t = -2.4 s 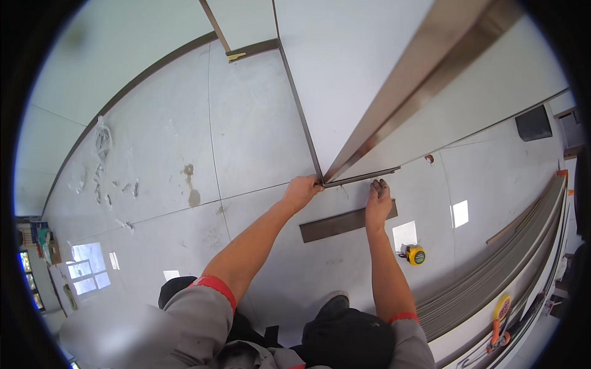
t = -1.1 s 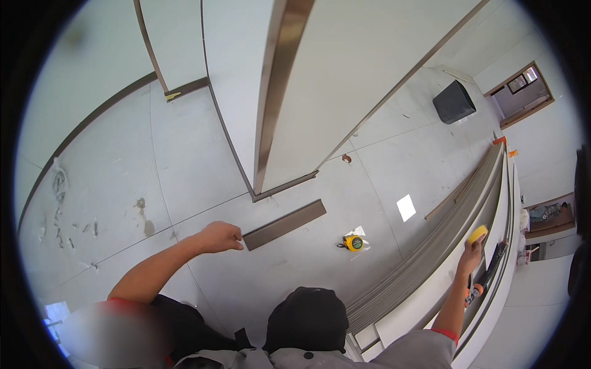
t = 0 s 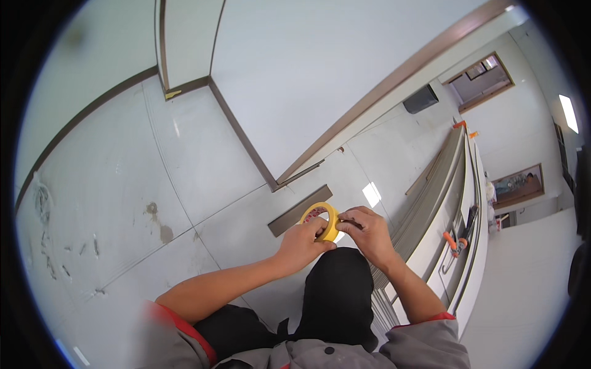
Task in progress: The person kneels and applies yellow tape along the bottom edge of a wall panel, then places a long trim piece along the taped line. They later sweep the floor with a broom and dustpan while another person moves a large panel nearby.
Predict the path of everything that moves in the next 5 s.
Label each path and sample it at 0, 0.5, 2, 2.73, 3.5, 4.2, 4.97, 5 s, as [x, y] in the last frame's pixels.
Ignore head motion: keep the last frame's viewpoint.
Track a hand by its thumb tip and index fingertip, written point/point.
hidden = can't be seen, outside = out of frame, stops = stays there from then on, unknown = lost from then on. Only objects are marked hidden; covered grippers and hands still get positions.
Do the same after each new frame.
yellow masking tape roll: [319, 222] [316, 220] [324, 205] [318, 202] [318, 201] stops
left hand: [334, 248]/[322, 235] [313, 243]/[307, 231] [329, 215]/[317, 220] [321, 213]/[312, 214] [263, 203]/[252, 205] [267, 197]/[262, 201] stops
right hand: [341, 228]/[342, 218] [320, 224]/[323, 219] [333, 165]/[332, 164] [319, 157]/[317, 155] [312, 155]/[311, 153] [315, 157]/[310, 153] [316, 170]/[312, 154] [316, 170]/[312, 154]

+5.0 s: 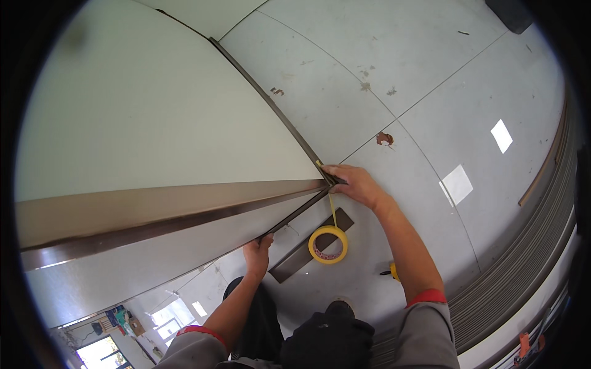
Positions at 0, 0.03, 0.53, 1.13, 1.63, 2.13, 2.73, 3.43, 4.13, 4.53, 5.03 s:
left hand: [270, 236]/[268, 239] [270, 236]/[268, 238] [271, 237]/[267, 235] [270, 235]/[267, 234] [271, 236]/[266, 234] [271, 235]/[267, 233] [271, 235]/[267, 233] [270, 238]/[268, 235] [286, 245]/[282, 245] [351, 246]/[340, 229] [357, 241]/[350, 233]
right hand: [334, 191]/[323, 166] [334, 191]/[323, 166] [332, 192]/[324, 168] [340, 180]/[322, 163] [342, 182]/[324, 169] [336, 172]/[318, 160] [335, 192]/[325, 168] [330, 196]/[325, 170] [320, 199]/[328, 168] stops

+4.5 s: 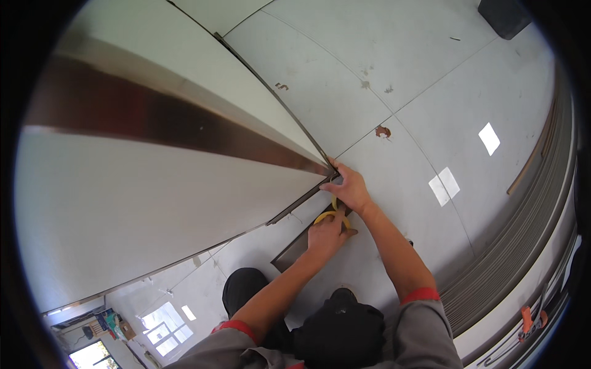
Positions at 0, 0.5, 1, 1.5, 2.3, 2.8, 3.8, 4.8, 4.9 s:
yellow masking tape roll: [331, 224] [335, 223] [335, 225] [322, 234] [300, 222] [304, 224] [291, 239] [259, 240] [258, 239]
left hand: [353, 232]/[342, 216] [359, 226]/[352, 219] [356, 228]/[349, 222] [328, 222]/[321, 220] [320, 223]/[311, 216] [325, 229]/[315, 225] [306, 251]/[301, 249] [274, 237]/[267, 242] [274, 236]/[267, 241]
right hand: [324, 188]/[331, 159] [323, 186]/[330, 158] [323, 187]/[329, 159] [324, 186]/[330, 158] [325, 184]/[331, 158] [327, 179]/[332, 160] [334, 177]/[333, 154] stops

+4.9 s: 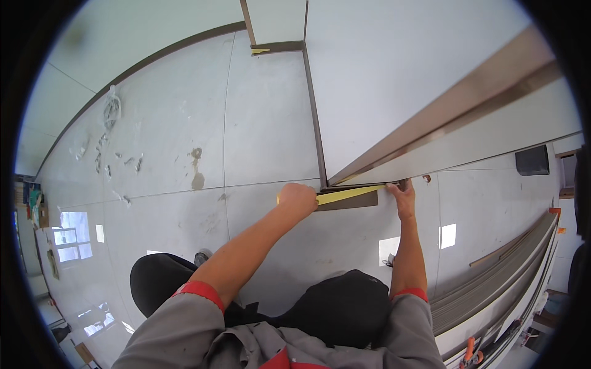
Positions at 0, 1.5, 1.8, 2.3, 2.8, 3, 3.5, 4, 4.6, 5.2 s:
yellow masking tape roll: [296, 197] [298, 197] [296, 194] [297, 195] [297, 188] [298, 186] [300, 183] [299, 181] [298, 179] [297, 174]
short brown baseboard offcut: [348, 201] [339, 209] [340, 209] [308, 225] [297, 200] stops
left hand: [315, 203]/[304, 204] [309, 213]/[305, 208] [307, 211]/[302, 207] [302, 208]/[303, 206] [302, 204]/[303, 200] [304, 204]/[302, 199] [304, 202]/[301, 196] [304, 199]/[301, 193] [302, 195]/[301, 190] [303, 193]/[301, 186]
right hand: [391, 184]/[397, 173] [334, 222]/[348, 206] [338, 233]/[348, 218] [325, 231]/[327, 231] [330, 202]/[329, 203] [328, 201]/[328, 202] [334, 200]/[336, 198] [329, 193]/[340, 193] [329, 188]/[338, 194] [329, 187]/[338, 194]

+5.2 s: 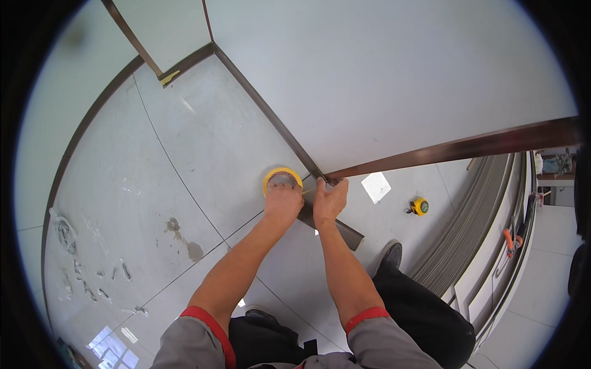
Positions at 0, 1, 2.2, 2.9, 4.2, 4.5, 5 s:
yellow masking tape roll: [282, 184] [283, 158] [283, 159] [235, 159] [217, 236] stops
left hand: [300, 198]/[293, 193] [300, 174]/[295, 169] [305, 168]/[295, 165] [253, 165]/[243, 168] [317, 183]/[306, 183] [309, 186]/[298, 186] [311, 189]/[301, 187]
right hand: [321, 179]/[333, 179] [322, 179]/[336, 174] [314, 171]/[342, 166] [312, 171]/[339, 167] [372, 168]/[366, 159] [374, 147]/[372, 137] [371, 146]/[371, 140]

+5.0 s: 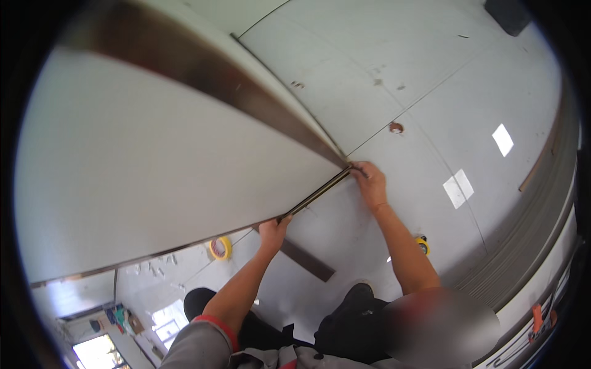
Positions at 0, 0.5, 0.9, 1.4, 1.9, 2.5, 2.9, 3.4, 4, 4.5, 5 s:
left hand: [290, 217]/[283, 214] [293, 216]/[287, 211] [296, 214]/[289, 208] [293, 218]/[288, 211] [288, 219]/[281, 211] [286, 220]/[281, 209] [292, 220]/[286, 209] [300, 217]/[281, 196] [295, 213]/[275, 184] [260, 203]/[260, 188] [234, 260]/[229, 252]
right hand: [353, 171]/[354, 165] [356, 169]/[355, 162] [357, 169]/[357, 160] [363, 172]/[351, 157] [362, 175]/[351, 151] [348, 154]/[335, 138] [359, 171]/[350, 149] [364, 185]/[365, 156] [372, 175]/[370, 150] [385, 179]/[387, 153] [416, 244]/[427, 227]

